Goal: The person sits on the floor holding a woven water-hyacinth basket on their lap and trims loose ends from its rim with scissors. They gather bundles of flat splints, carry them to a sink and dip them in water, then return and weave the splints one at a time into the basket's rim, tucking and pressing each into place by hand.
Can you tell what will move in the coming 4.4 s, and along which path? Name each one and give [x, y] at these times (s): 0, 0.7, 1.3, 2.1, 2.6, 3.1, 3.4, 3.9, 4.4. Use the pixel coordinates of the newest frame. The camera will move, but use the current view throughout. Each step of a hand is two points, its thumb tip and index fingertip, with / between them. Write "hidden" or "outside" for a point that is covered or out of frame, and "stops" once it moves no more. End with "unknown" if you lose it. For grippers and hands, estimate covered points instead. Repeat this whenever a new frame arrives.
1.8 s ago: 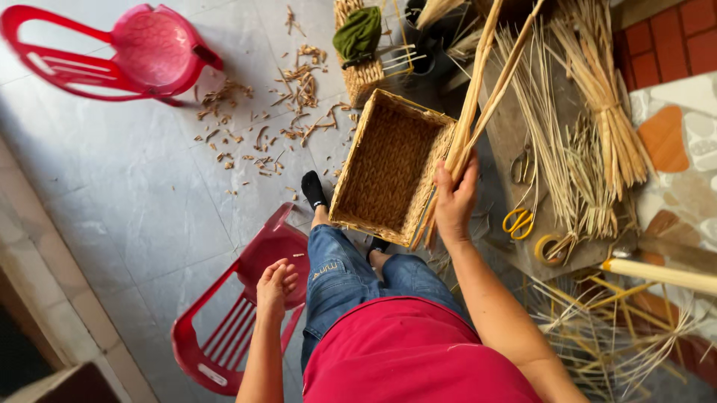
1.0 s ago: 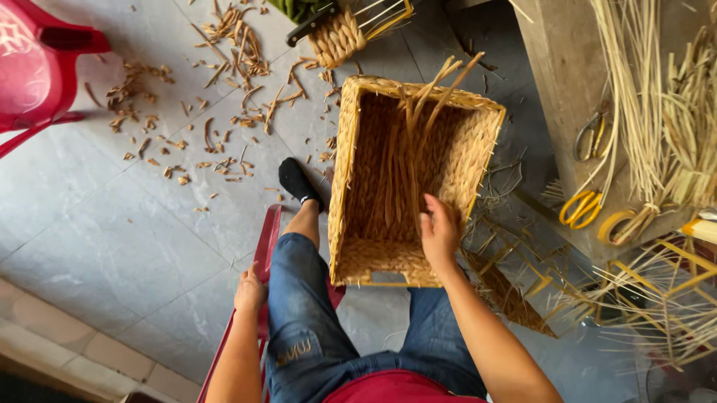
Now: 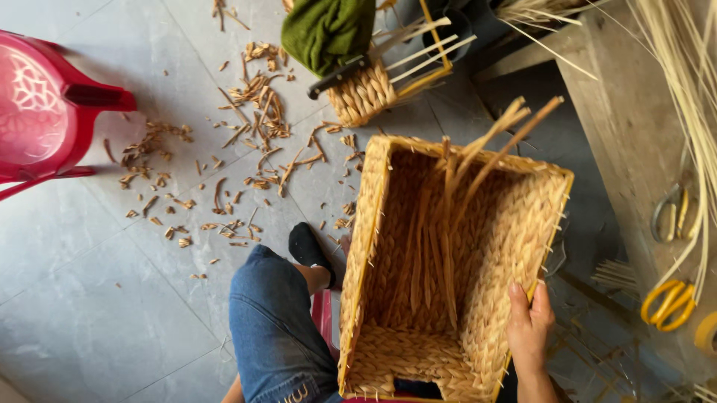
bundle of flat tan splints: [446, 213] [446, 213] [444, 193] outside stops
single flat tan splint: hidden hidden [439, 208] outside outside [410, 402] [407, 394] [426, 387] [477, 400]
left hand: [279, 314]/[277, 311] [252, 289]/[256, 279] [247, 312]/[245, 302] outside outside/[418, 401] outside/[414, 402] outside/[421, 402] outside outside
right hand: [516, 284]/[517, 280] [452, 232]/[474, 200] [436, 223]/[447, 197] outside [418, 395]/[414, 378] outside/[408, 389] outside/[413, 394] outside outside

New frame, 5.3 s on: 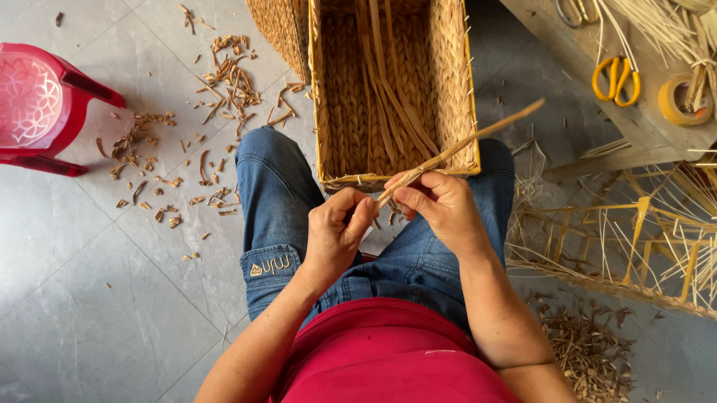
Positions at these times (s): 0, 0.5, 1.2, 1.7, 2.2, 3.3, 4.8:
single flat tan splint: [420, 171] [438, 149] [420, 148] [400, 164] [409, 168] [396, 178] [402, 205]
left hand: [373, 200]/[372, 208] [383, 211]/[382, 214] [401, 193]/[387, 183] [397, 187]/[392, 190] [405, 196]/[393, 188] [390, 183]/[384, 186] [390, 177]/[395, 181]
right hand: [398, 189]/[391, 185] [415, 174]/[410, 176] [407, 182]/[411, 184] [408, 192]/[405, 194] [411, 181]/[412, 181] [402, 180]/[409, 178] [409, 177]/[411, 179]

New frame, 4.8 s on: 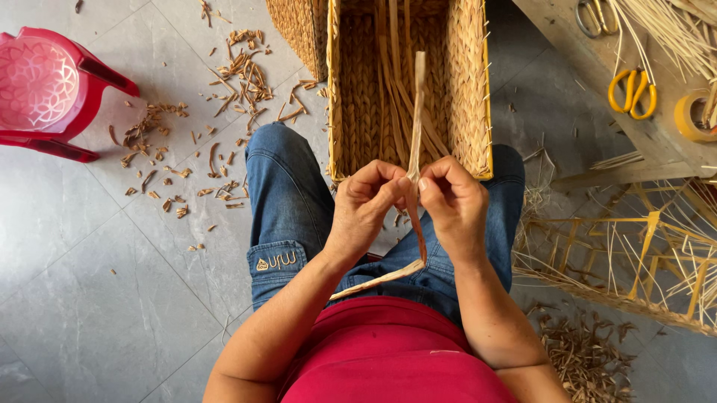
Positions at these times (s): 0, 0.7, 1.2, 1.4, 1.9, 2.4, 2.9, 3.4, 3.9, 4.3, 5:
single flat tan splint: [413, 207] [419, 223] [428, 242] [427, 244] [435, 237] [435, 261] [440, 283] [445, 292] [445, 297] [440, 236] [486, 143]
left hand: [403, 179]/[408, 182] [400, 178]/[396, 177] [408, 186]/[403, 188] [406, 185]/[398, 177] [413, 182]/[408, 181] [400, 167]/[403, 166] [409, 181]/[405, 183] [402, 172]/[401, 176] [413, 181]/[411, 183] [448, 187]/[452, 186] [437, 203]/[433, 204]
right hand: [422, 179]/[424, 181] [415, 182]/[417, 183] [418, 173]/[422, 172] [419, 179]/[421, 178] [423, 169]/[428, 163] [420, 169]/[419, 169] [418, 167]/[421, 165] [420, 173]/[419, 171] [421, 158]/[419, 158] [485, 84]/[485, 99] outside/[600, 24]

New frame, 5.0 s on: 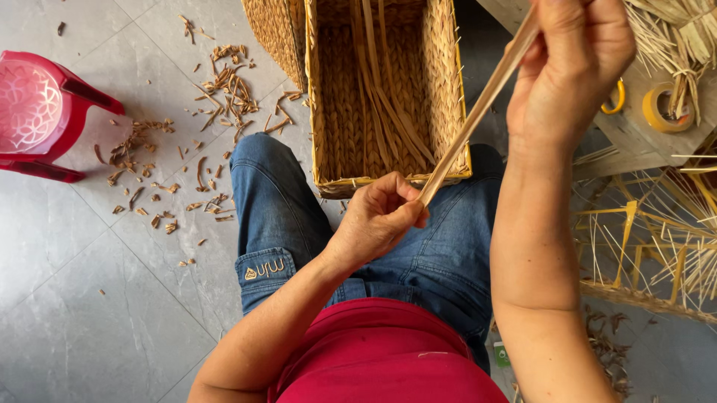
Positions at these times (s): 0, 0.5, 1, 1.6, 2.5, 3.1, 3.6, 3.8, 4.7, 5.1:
rectangular woven basket with yellow rim: [387, 86] [387, 86] [387, 86] [387, 86] [387, 86] [387, 86] [387, 86] [387, 86] [370, 76] [386, 79]
single flat tan splint: [459, 140] [465, 136] [445, 139] [443, 149] [462, 174] [432, 166] [476, 169] [500, 191] [491, 164] [509, 147]
left hand: [418, 201]/[415, 203] [401, 211]/[396, 218] [396, 196]/[394, 203] [400, 211]/[398, 225] [369, 267]/[367, 279] [379, 250]/[376, 267] [374, 266]/[377, 280] [364, 267]/[365, 278] [367, 171]/[371, 164] [386, 136]/[403, 127]
right hand: outside/[554, 23] [582, 10]/[553, 28] [413, 166]/[401, 175] [436, 158]/[418, 166] [525, 94]/[503, 117] [420, 171]/[411, 181] [537, 119]/[524, 128] [617, 122]/[599, 130] [482, 134]/[476, 131] [505, 105]/[499, 98]

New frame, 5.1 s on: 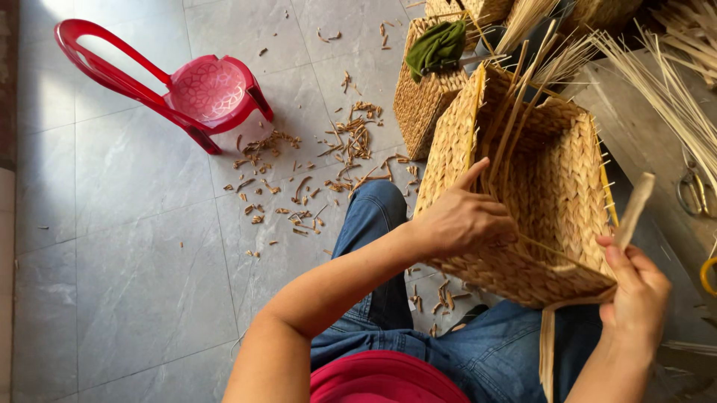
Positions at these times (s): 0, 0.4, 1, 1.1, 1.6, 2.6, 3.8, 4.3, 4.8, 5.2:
rectangular woven basket with yellow rim: [518, 188] [495, 235] [502, 240] [500, 237] [494, 236] [478, 233] [474, 235] [470, 236] [474, 238] [476, 239]
single flat tan splint: [605, 293] [574, 364] outside [607, 382] [599, 396] [476, 368] [434, 339] [423, 314] [419, 313] [417, 314]
left hand: [492, 231]/[511, 230] [444, 302]/[466, 300] [396, 255]/[397, 238] [397, 267]/[401, 247] [396, 278]/[401, 262] [407, 280]/[417, 272] [407, 285]/[416, 275] [395, 272]/[413, 273] [413, 267]/[412, 275] [411, 272]/[411, 275]
right hand: [614, 252]/[610, 243] [586, 321]/[579, 312] outside [627, 377]/[624, 359] [597, 399]/[590, 376] [490, 378]/[466, 362] [441, 348]/[431, 304] [442, 333]/[417, 287] [417, 324]/[424, 284] [417, 323]/[418, 287]

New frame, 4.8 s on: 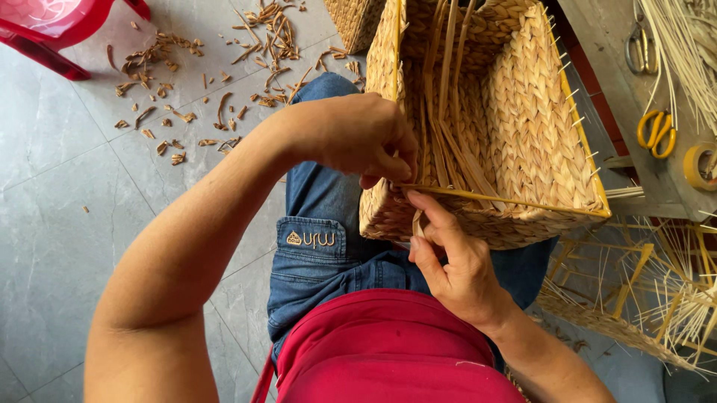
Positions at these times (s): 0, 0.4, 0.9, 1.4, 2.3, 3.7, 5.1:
single flat tan splint: [418, 224] [417, 225] [412, 222] [452, 253] [453, 255] [396, 269] [484, 105]
left hand: [404, 174]/[402, 184] [403, 181]/[400, 184] [411, 184]/[406, 178] [398, 158]/[390, 151] [388, 175]/[386, 173] [396, 182]/[393, 176] [393, 197]/[388, 190]
right hand: [416, 235]/[420, 191] [416, 234]/[415, 196] [408, 241]/[414, 193] [414, 174]/[412, 165] [402, 174]/[404, 178] [406, 337]/[397, 318] unknown

